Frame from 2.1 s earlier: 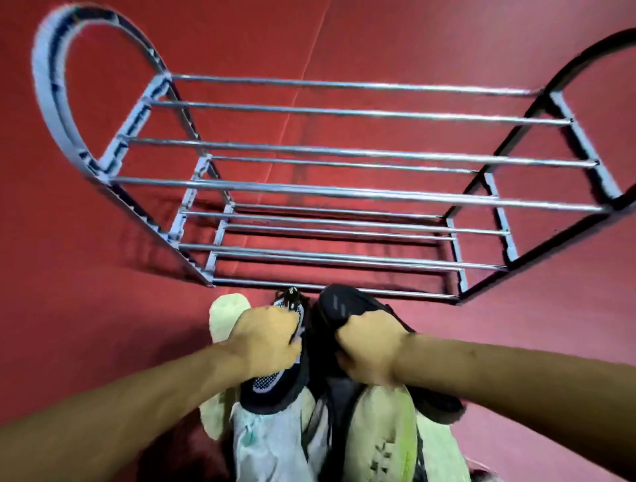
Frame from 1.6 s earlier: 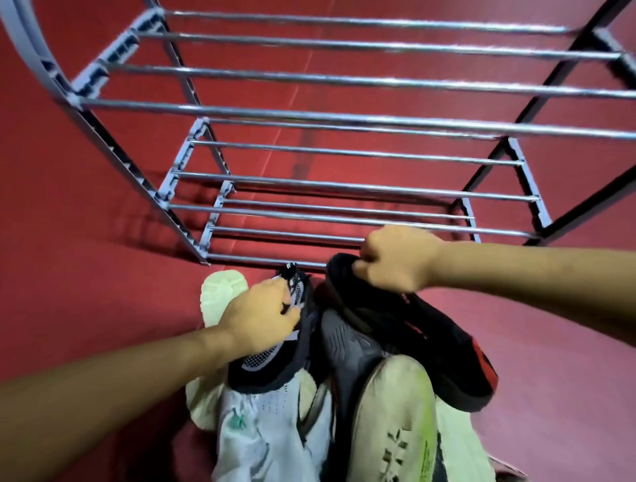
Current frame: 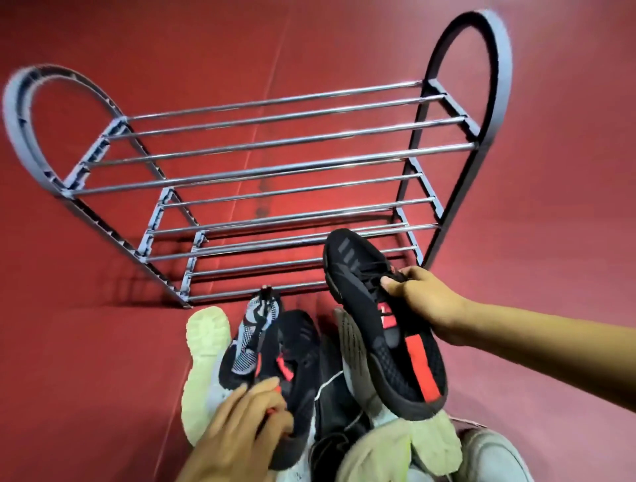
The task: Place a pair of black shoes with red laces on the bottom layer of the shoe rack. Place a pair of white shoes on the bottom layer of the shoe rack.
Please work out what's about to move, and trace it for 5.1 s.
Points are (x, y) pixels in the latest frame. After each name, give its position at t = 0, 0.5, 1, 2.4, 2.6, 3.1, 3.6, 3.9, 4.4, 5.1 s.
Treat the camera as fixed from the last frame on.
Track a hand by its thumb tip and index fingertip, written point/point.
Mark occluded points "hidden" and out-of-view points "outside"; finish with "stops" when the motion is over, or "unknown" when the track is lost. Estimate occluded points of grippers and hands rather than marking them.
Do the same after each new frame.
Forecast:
black shoe with red tabs: (383, 323) (361, 332) (310, 271) (259, 247) (256, 245) (234, 244) (245, 245) stops
black shoe with red tabs: (290, 383) (290, 375) (224, 316) (216, 264) (211, 259) (204, 256) stops
black and white mesh sneaker: (250, 336) (250, 336) (250, 336) (250, 336) (250, 336) (250, 336) (248, 342) (261, 352) (248, 360) (264, 357)
white sneaker with green accents: (358, 368) (358, 368) (358, 368) (358, 368) (358, 368) (358, 368) (358, 368) (365, 383) (401, 329) (391, 333)
left hand: (285, 439)/(291, 441) (277, 391)/(255, 370) (192, 325)/(194, 339) (225, 306)/(209, 307) (212, 298)/(196, 300) (206, 302)/(197, 288) (258, 338)/(227, 341) (258, 361)/(237, 352) (232, 359)/(230, 351) (248, 351)/(256, 338)
right hand: (380, 278)/(385, 285) (358, 296)/(355, 307) (320, 245)/(322, 251) (269, 284)/(278, 274) (257, 279)/(267, 267) (241, 271)/(244, 273) (298, 285)/(291, 268) (339, 353)/(363, 358) (416, 292)/(422, 302) (398, 297)/(404, 311)

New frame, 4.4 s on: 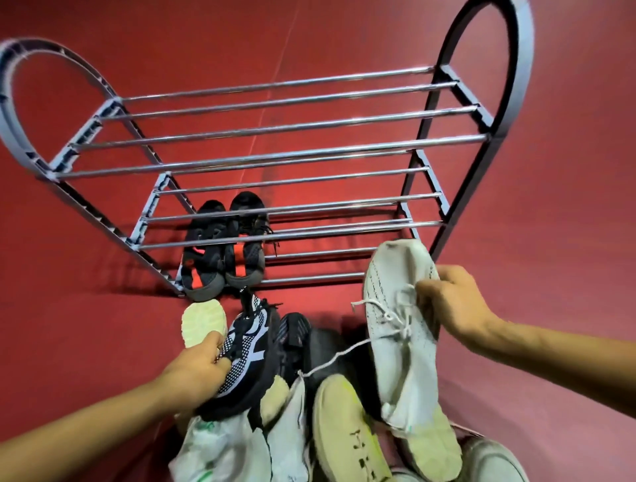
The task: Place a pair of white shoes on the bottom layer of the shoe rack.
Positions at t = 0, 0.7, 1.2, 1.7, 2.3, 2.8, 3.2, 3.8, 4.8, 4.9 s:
black and white mesh sneaker: (243, 355) (259, 353) (259, 338) (361, 305) (373, 312) (366, 310) (364, 311) (355, 312) (345, 323) (345, 323)
white sneaker with green accents: (221, 449) (221, 449) (221, 449) (221, 449) (221, 449) (221, 449) (221, 449) (221, 449) (162, 376) (157, 376)
dark sneaker with blue and orange markings: (293, 343) (293, 343) (293, 343) (293, 343) (295, 351) (293, 347) (250, 281) (266, 325) stops
left hand: (226, 354)/(225, 346) (242, 347)/(251, 334) (224, 318)/(251, 313) (296, 280)/(273, 269) (306, 349)/(299, 330) (299, 346)/(287, 320) (230, 252)/(221, 248) (263, 397)/(241, 433) (166, 320)/(199, 327) (180, 325)/(215, 339)
right hand: (420, 294)/(427, 304) (401, 297)/(407, 312) (335, 278)/(344, 265) (360, 323)/(358, 315) (365, 322)/(361, 317) (358, 320)/(352, 320) (357, 318)/(352, 321) (349, 319)/(346, 320) (337, 323)/(362, 325) (339, 320)/(366, 323)

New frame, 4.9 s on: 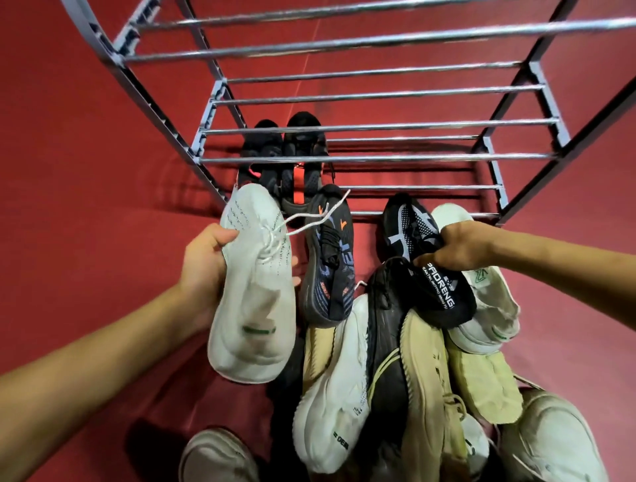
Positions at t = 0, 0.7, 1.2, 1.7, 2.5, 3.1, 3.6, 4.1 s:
black and white mesh sneaker: (426, 260) (428, 260) (416, 216) stops
white sneaker with green accents: (479, 283) (479, 283) (479, 283) (479, 283) (479, 283) (479, 283) (474, 282) (508, 251)
white sneaker with green accents: (254, 285) (269, 294) (268, 295) (263, 303) (266, 294) (267, 279) (274, 294) (279, 293)
white sneaker with black DESIGN lettering: (333, 386) (333, 386) (338, 384) (366, 240) (383, 284) (385, 262) (377, 283) (377, 283)
left hand: (258, 241)/(295, 259) (254, 266)/(249, 273) (250, 267)/(251, 288) (254, 273)/(253, 287) (279, 299)/(255, 292) (245, 284)/(246, 293) (270, 289)/(254, 278) (278, 281)/(260, 260)
right hand: (412, 258)/(445, 264) (418, 255)/(448, 252) (353, 406)/(308, 380) (402, 245)/(391, 267) (382, 260)/(422, 273) (398, 254)/(420, 274) (475, 258)/(493, 275) (538, 206)/(543, 241)

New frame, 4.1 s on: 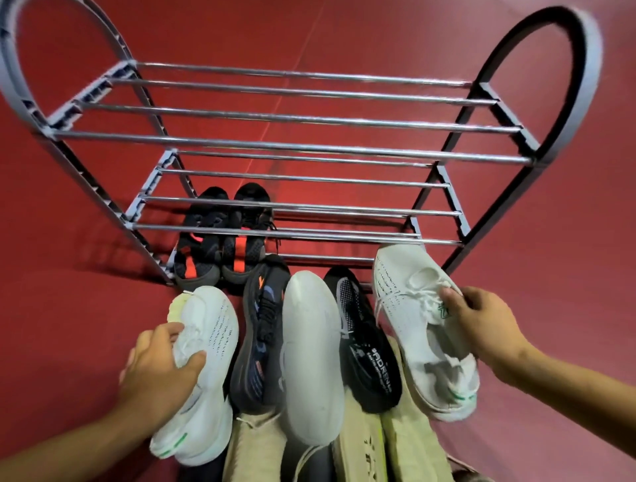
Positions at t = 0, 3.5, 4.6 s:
white sneaker with green accents: (425, 328) (332, 367) (379, 253)
white sneaker with green accents: (199, 375) (261, 358) (296, 256)
left hand: (201, 358)/(184, 334) (235, 384)/(240, 403) (291, 277)/(275, 288)
right hand: (445, 288)/(453, 319) (353, 391)/(360, 385) (360, 285)/(383, 256)

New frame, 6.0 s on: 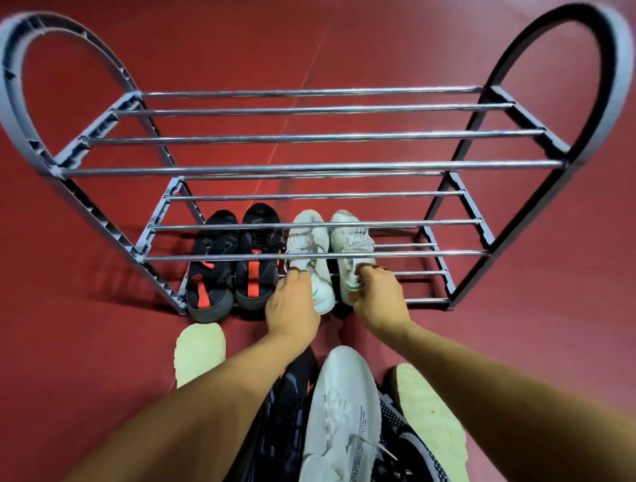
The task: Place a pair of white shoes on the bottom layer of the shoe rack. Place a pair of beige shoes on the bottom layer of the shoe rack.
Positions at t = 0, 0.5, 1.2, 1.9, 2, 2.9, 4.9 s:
beige sneaker with grey and pink stripes: (199, 358) (199, 358) (199, 358) (199, 358) (179, 418) outside hidden
beige sneaker with grey and pink stripes: (431, 419) (431, 419) (431, 419) (431, 419) (431, 419) (449, 346) hidden
left hand: (302, 307)/(306, 285) (309, 301)/(304, 277) (298, 301)/(292, 276) (220, 345)/(212, 320) (218, 416)/(168, 376) (271, 448)/(307, 420) unknown
right hand: (360, 292)/(361, 291) (348, 308)/(344, 287) (362, 326)/(378, 289) (384, 325)/(384, 304) (384, 345)/(391, 338) (441, 358)/(437, 347) unknown

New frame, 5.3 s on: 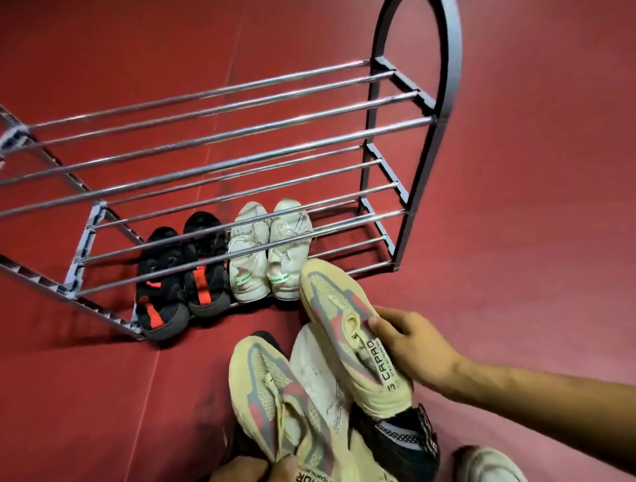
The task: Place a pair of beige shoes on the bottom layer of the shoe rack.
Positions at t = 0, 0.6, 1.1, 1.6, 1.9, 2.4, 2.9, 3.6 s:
black and white mesh sneaker: (399, 439) (399, 439) (399, 439) (399, 439) (399, 439) (399, 439) (399, 439) (392, 420)
white sneaker with black DESIGN lettering: (320, 383) (320, 383) (320, 383) (320, 383) (320, 383) (320, 383) (320, 383) (317, 433)
beige sneaker with grey and pink stripes: hidden hidden (342, 265) (329, 243) (336, 237) (335, 235) (328, 229) (323, 231)
beige sneaker with grey and pink stripes: hidden hidden (372, 257) (370, 239) (373, 233) (369, 232) (367, 230) (364, 233)

